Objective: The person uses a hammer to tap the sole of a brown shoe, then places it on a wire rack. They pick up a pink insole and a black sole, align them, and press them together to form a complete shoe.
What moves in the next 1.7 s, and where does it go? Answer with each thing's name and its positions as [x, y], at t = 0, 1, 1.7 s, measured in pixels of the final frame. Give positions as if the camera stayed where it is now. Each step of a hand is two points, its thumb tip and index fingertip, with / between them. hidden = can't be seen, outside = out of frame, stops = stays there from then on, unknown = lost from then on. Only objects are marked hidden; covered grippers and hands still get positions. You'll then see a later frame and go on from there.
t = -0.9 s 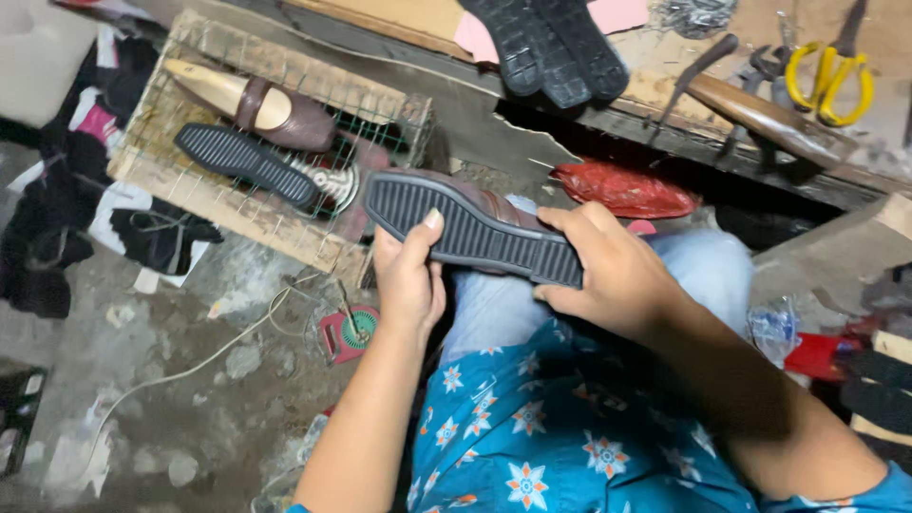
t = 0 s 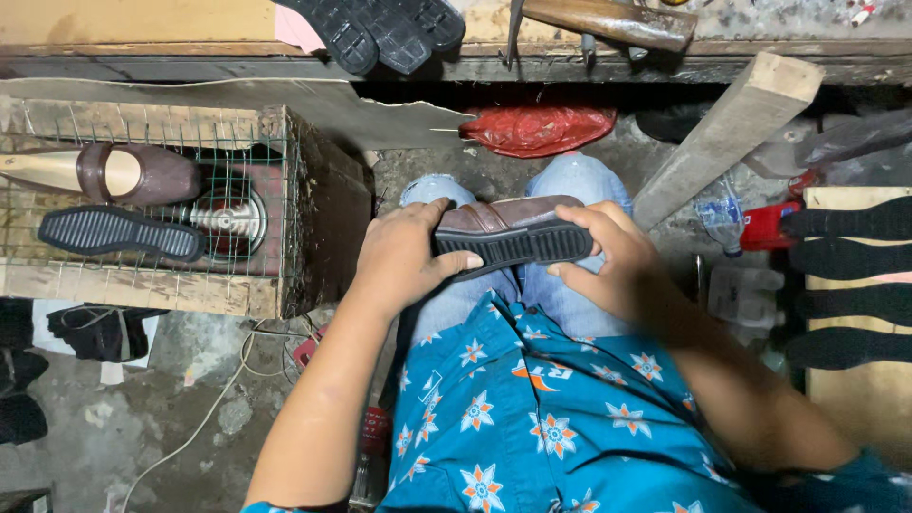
brown leather shoe: [506, 219] [394, 256] [360, 265]
black ribbed sole: [510, 248] [432, 295] [397, 304]
left hand: [477, 265]/[446, 206] [363, 258]/[356, 218] [328, 199]/[361, 190]
right hand: [559, 274]/[559, 213] [475, 255]/[462, 226] [413, 270]/[399, 227]

